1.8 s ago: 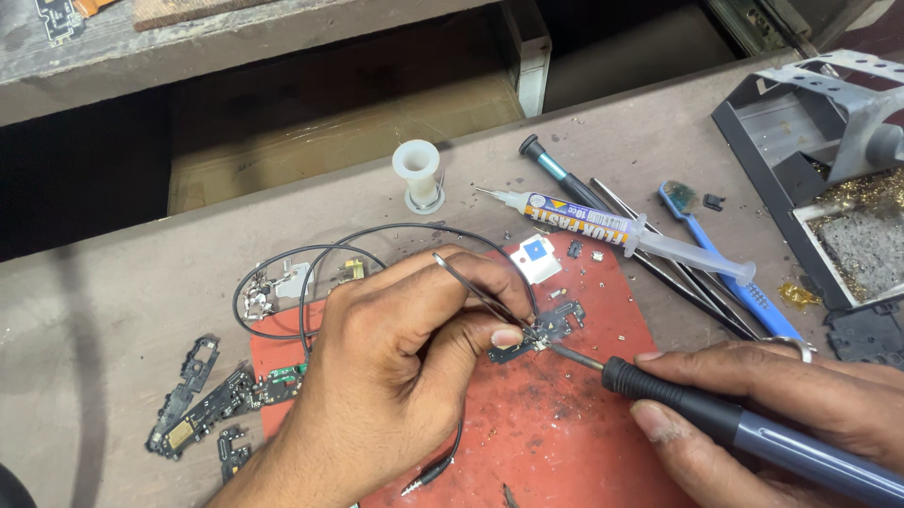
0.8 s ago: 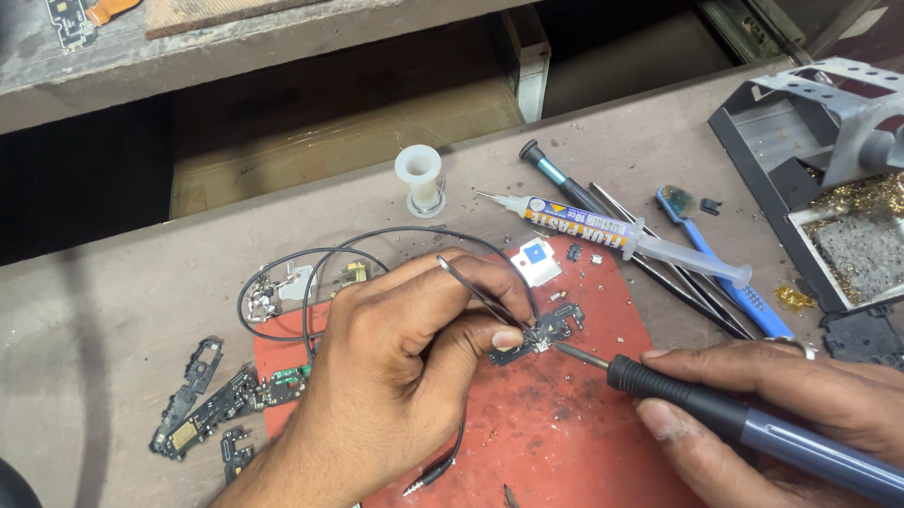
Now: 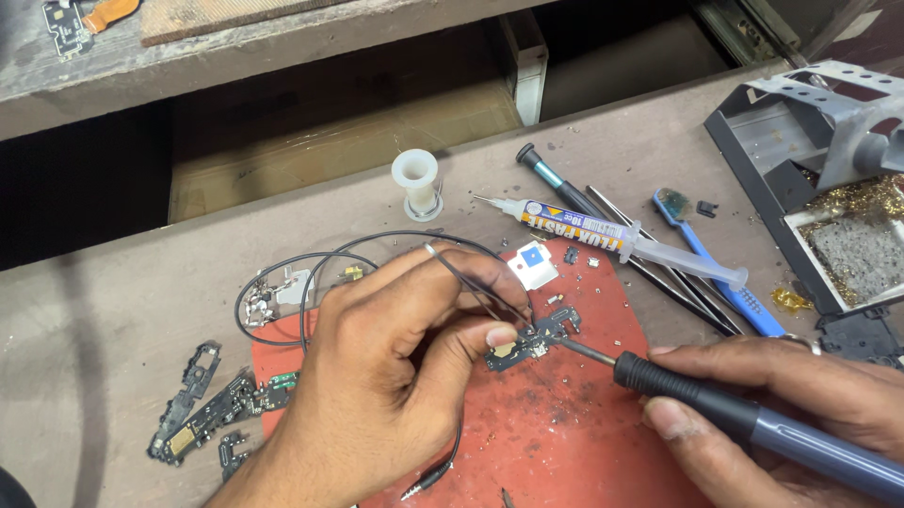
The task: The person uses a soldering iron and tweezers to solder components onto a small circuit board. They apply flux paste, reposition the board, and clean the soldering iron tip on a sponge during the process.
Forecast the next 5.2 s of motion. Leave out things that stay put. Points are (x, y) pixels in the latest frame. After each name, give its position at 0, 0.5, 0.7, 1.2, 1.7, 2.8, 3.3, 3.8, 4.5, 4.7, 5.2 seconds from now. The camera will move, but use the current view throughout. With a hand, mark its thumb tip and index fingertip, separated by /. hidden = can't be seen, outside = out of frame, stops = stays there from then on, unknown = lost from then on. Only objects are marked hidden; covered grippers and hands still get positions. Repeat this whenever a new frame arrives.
blue and black soldering iron: (742, 418) (762, 399) (764, 398) (770, 396) (769, 401) (769, 398) (760, 399) (750, 390) (746, 391) (748, 392) (755, 393)
black metal tweezers: (473, 285) (469, 280) (472, 279) (425, 259) (404, 236) (426, 254) (457, 284) (477, 308) (481, 318) (480, 318) (468, 309)
left hand: (484, 324)/(501, 306) (495, 352)/(487, 331) (492, 343)/(464, 340) (462, 305)/(460, 285) (461, 277)/(452, 225) (476, 302)/(454, 231) (497, 328)/(472, 266) (504, 341)/(490, 299) (519, 341)/(506, 311) (514, 343)/(505, 313) (516, 333)/(485, 320)
right hand: (660, 396)/(664, 352) (690, 381)/(687, 345) (691, 380)/(687, 344) (701, 373)/(699, 339) (704, 381)/(706, 339) (703, 376)/(685, 335) (684, 385)/(678, 339) (681, 380)/(679, 335) (675, 380)/(678, 330) (676, 376)/(679, 326) (683, 375)/(680, 329)

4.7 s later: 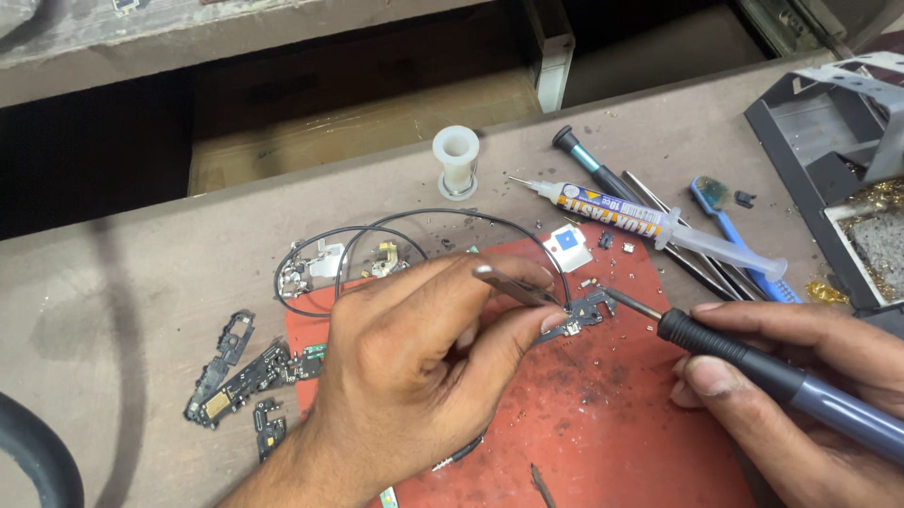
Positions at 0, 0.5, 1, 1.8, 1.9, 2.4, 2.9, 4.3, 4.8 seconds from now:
black metal tweezers: (516, 288) (503, 278) (555, 305) (548, 295) (547, 293) (544, 288) stops
small black circuit board: (573, 316) (574, 317) (578, 304) stops
left hand: (549, 314)/(542, 283) (551, 304)/(522, 289) (573, 330)/(563, 288) (567, 322)/(562, 285) (565, 321)/(561, 288) (570, 315)/(558, 290) (563, 319)/(552, 299) (563, 315)/(555, 290) (563, 317)/(555, 287)
right hand: (704, 361)/(709, 311) (712, 360)/(711, 314) (713, 369)/(710, 327) (693, 369)/(696, 332) (690, 367)/(695, 333) stops

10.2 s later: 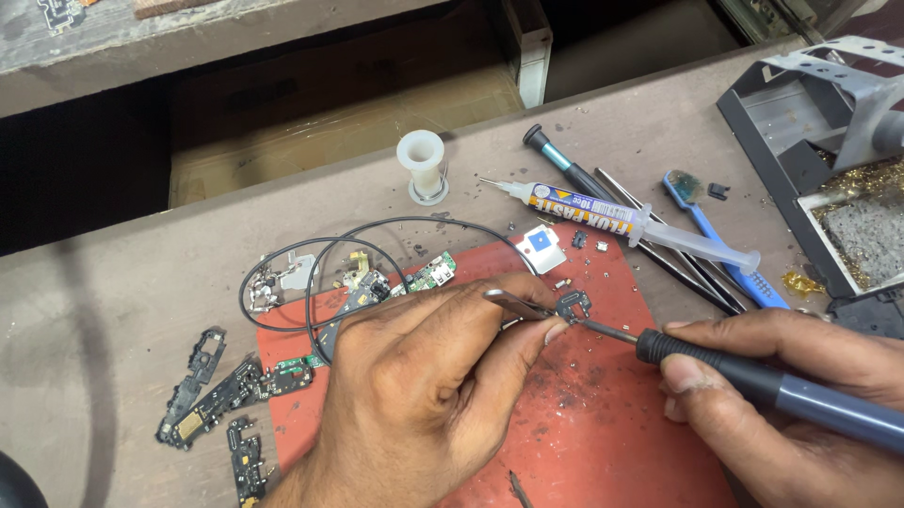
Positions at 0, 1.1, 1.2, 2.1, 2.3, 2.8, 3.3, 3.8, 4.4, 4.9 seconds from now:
left hand: (538, 325)/(536, 300) (543, 324)/(530, 299) (544, 321)/(533, 301) (544, 328)/(535, 311) (544, 328)/(538, 304) (546, 327)/(543, 297) (549, 321)/(546, 292) (548, 331)/(546, 301) (557, 328)/(549, 295) (560, 336)/(547, 298)

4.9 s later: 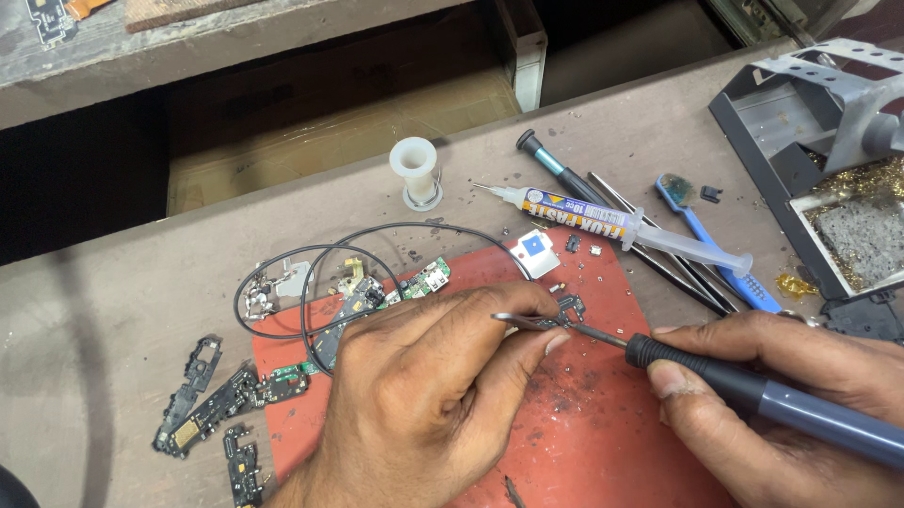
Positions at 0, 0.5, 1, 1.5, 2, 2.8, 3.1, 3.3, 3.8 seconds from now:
black metal tweezers: (525, 322) (531, 324) (526, 318) (527, 316) (516, 313) (520, 330) (516, 327) (520, 327) (510, 312)
left hand: (554, 340)/(540, 303) (555, 340)/(545, 301) (553, 338)/(542, 301) (548, 340)/(541, 302) (546, 329)/(535, 292) (546, 341)/(534, 314) (543, 340)/(532, 313) (543, 339)/(536, 310) (538, 324)/(530, 296)

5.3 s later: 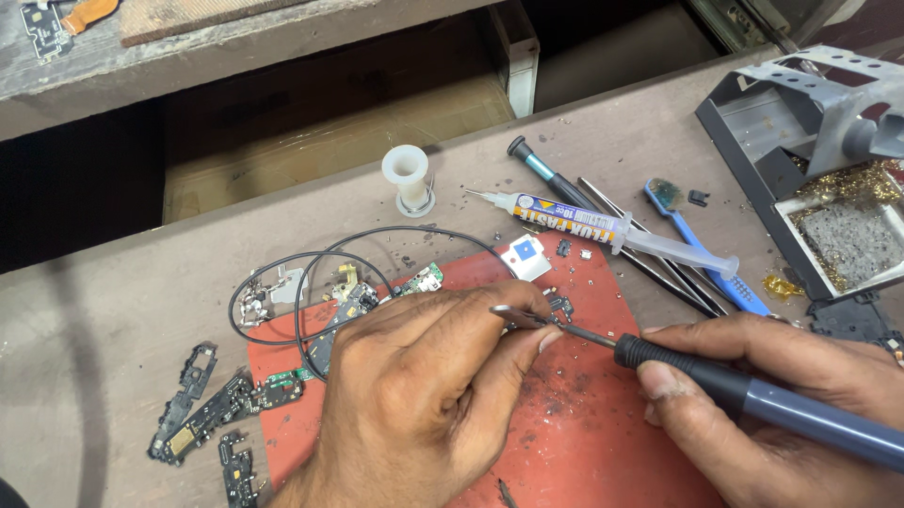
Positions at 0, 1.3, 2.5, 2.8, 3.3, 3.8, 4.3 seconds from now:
blue and black soldering iron: (739, 392) (742, 393) (808, 384) (852, 386) outside outside outside
black metal tweezers: (521, 316) (530, 303) (533, 291) (524, 290) (617, 135) outside outside
small black circuit board: (558, 305) (565, 309) (590, 305) (612, 318) (612, 318) hidden hidden
left hand: (544, 328)/(537, 294) (549, 324)/(547, 289) (555, 324)/(544, 305) (554, 320)/(517, 330) (653, 221)/(650, 177) (893, 81)/(881, 65) (886, 86)/(871, 76)
right hand: (653, 364)/(649, 335) (656, 367)/(651, 333) (714, 360)/(703, 322) (740, 349)/(728, 306) outside outside outside

